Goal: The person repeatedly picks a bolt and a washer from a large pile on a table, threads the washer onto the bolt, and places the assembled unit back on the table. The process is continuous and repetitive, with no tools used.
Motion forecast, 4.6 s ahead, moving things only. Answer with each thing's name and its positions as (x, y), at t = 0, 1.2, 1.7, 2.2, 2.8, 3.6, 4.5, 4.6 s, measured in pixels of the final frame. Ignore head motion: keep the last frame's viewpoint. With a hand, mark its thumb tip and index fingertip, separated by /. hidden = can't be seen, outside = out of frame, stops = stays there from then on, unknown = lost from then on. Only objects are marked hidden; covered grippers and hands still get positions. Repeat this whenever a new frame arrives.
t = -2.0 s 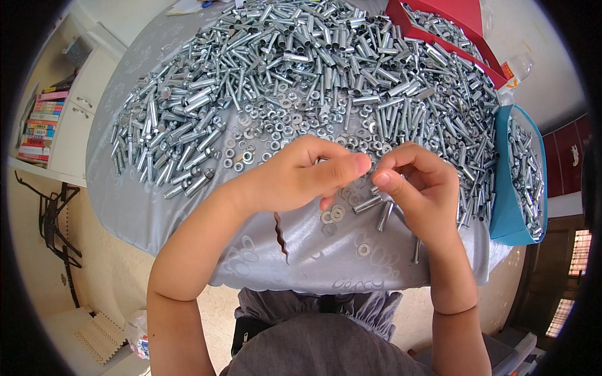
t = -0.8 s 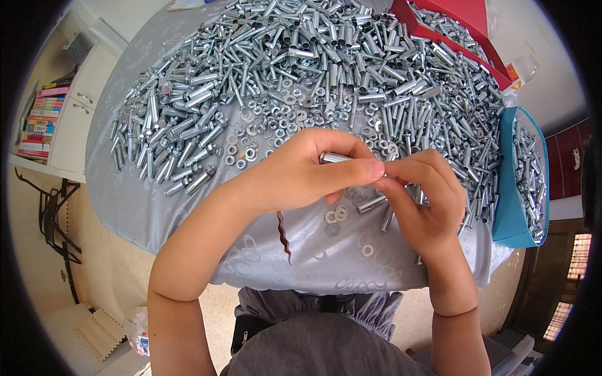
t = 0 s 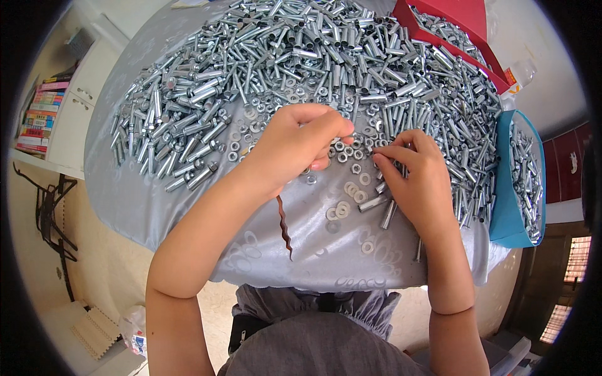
left hand: (346, 124)/(341, 139) (349, 125)/(350, 138) (366, 150)/(365, 157) (375, 162)/(371, 173) (384, 165)/(370, 166) (369, 158)/(366, 156) (373, 149)/(369, 151) (374, 147)/(372, 152)
right hand: (386, 160)/(386, 152) (397, 169)/(391, 161) (396, 161)/(398, 148) (387, 177)/(388, 162) (383, 166)/(385, 155) (383, 174)/(390, 161) (380, 168)/(387, 146) (380, 168)/(388, 145)

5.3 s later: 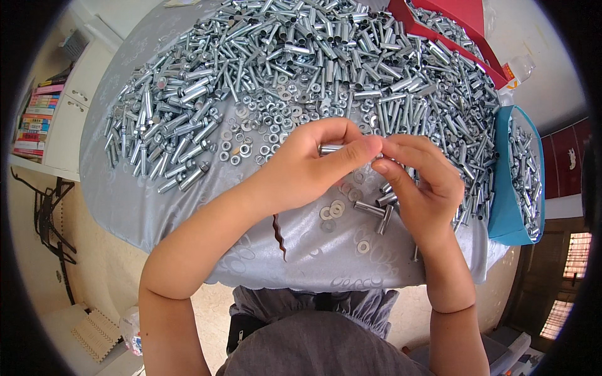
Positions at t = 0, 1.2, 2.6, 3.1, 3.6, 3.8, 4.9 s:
silver bolt with sleeve: (339, 149) (333, 165) (337, 168) stops
silver hex nut: (379, 155) (365, 168) (366, 168) (374, 176) (378, 180) (378, 179) (372, 176)
left hand: (375, 141)/(367, 159) (358, 157)/(341, 169) (359, 156)/(340, 169) (363, 160)/(341, 176) (369, 165)/(353, 175) (366, 163)/(354, 173) (364, 161)/(348, 173)
right hand: (377, 165)/(383, 143) (368, 183)/(373, 156) (374, 166)/(365, 171) (379, 169)/(362, 210) (365, 195)/(368, 194) (365, 185)/(367, 189) (363, 184)/(362, 180)

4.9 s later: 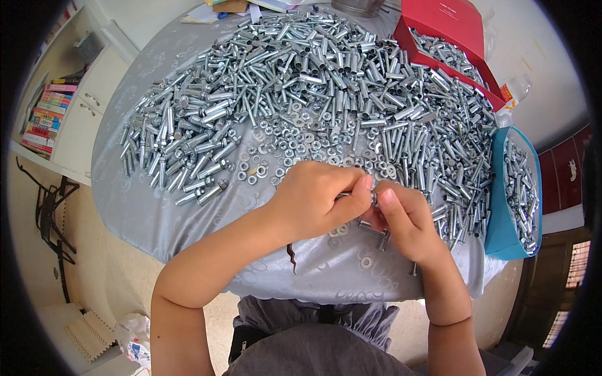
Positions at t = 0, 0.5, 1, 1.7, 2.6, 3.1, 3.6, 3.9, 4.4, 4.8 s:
silver bolt with sleeve: (345, 195) (345, 198) (346, 199) (346, 202) (298, 136) hidden hidden hidden hidden hidden
left hand: (369, 185)/(354, 195) (368, 188)/(349, 199) (371, 192)/(356, 202) (371, 193)/(356, 202) (317, 119)/(303, 131) (182, 70)/(206, 71) (314, 134)/(297, 110) (319, 137)/(296, 108) (331, 145)/(305, 99) (339, 168)/(307, 116)
right hand: (367, 205)/(366, 202) (371, 222)/(374, 231) (367, 217)/(373, 221) (369, 216)/(373, 217) (383, 184)/(376, 211) (391, 175)/(380, 197) (388, 179)/(378, 197) stops

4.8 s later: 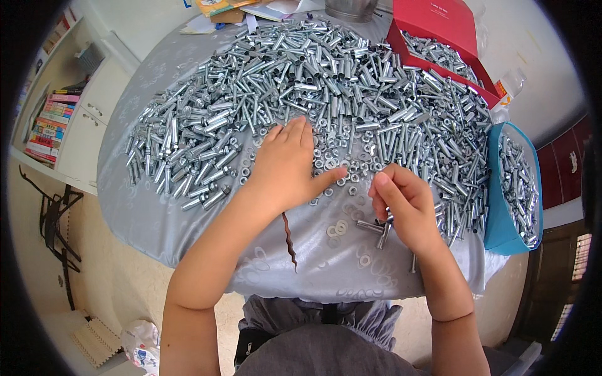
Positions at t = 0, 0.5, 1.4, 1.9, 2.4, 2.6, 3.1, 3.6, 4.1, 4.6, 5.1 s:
left hand: (336, 171)/(304, 123) (321, 147)/(295, 108) (322, 156)/(296, 108) (322, 162)/(300, 122) (318, 151)/(292, 110) (317, 151)/(294, 110) (319, 150)/(294, 111) (316, 139)/(296, 118) (319, 150)/(309, 113) (310, 158)/(298, 127) (317, 162)/(307, 125)

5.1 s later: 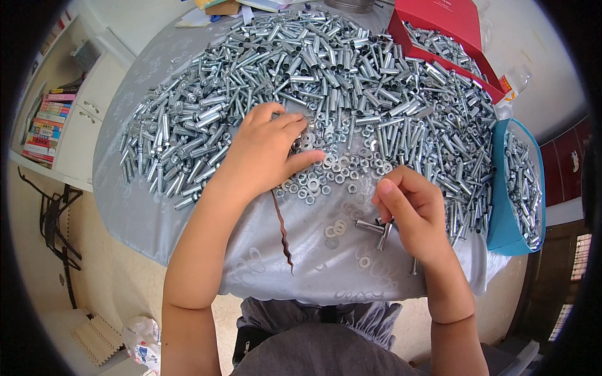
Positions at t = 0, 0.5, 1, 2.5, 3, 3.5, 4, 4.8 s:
silver metal sleeve: (370, 227) (370, 227) (370, 227) (371, 228) (368, 201) (362, 166) (352, 161) (349, 160)
left hand: (314, 158)/(304, 119) (317, 155)/(305, 117) (310, 149)/(297, 127) (365, 238)/(365, 221) (368, 212)/(367, 196) (360, 175)/(366, 159) (353, 158)/(358, 144) (359, 166)/(352, 154)
right hand: (382, 185)/(376, 201) (380, 185)/(375, 203) (373, 192)/(373, 201) (400, 173)/(404, 153) (406, 178)/(404, 165) (414, 168)/(421, 161) (384, 182)/(383, 161) (389, 167)/(391, 139)

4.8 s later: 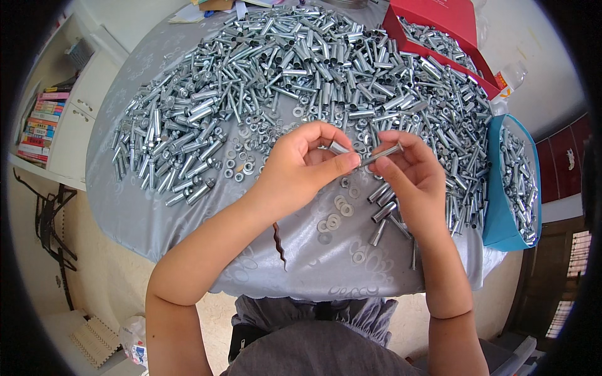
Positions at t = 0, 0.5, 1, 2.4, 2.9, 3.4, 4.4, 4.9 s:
silver metal sleeve: (342, 152) (355, 163) (340, 156) (320, 144) (332, 156) (335, 157) (340, 161) (347, 180)
silver threaded bolt: (381, 155) (370, 158) (353, 149) (338, 141) (350, 155) (352, 156) (355, 160) (362, 183)
flat metal washer: (354, 192) (354, 192) (354, 192) (354, 192) (353, 192) (351, 192) (362, 186) (371, 181)
left hand: (353, 159)/(346, 147) (358, 169)/(349, 154) (355, 160)/(358, 140) (312, 119)/(312, 157) (328, 128)/(308, 176) (329, 131)/(310, 176) (333, 139)/(315, 178) (347, 151)/(329, 195)
right hand: (383, 160)/(386, 132) (377, 162)/(371, 134) (344, 203)/(363, 128) (363, 197)/(372, 180) (365, 200)/(370, 189) (358, 199)/(364, 187) (355, 202)/(361, 196) (375, 182)/(378, 171)

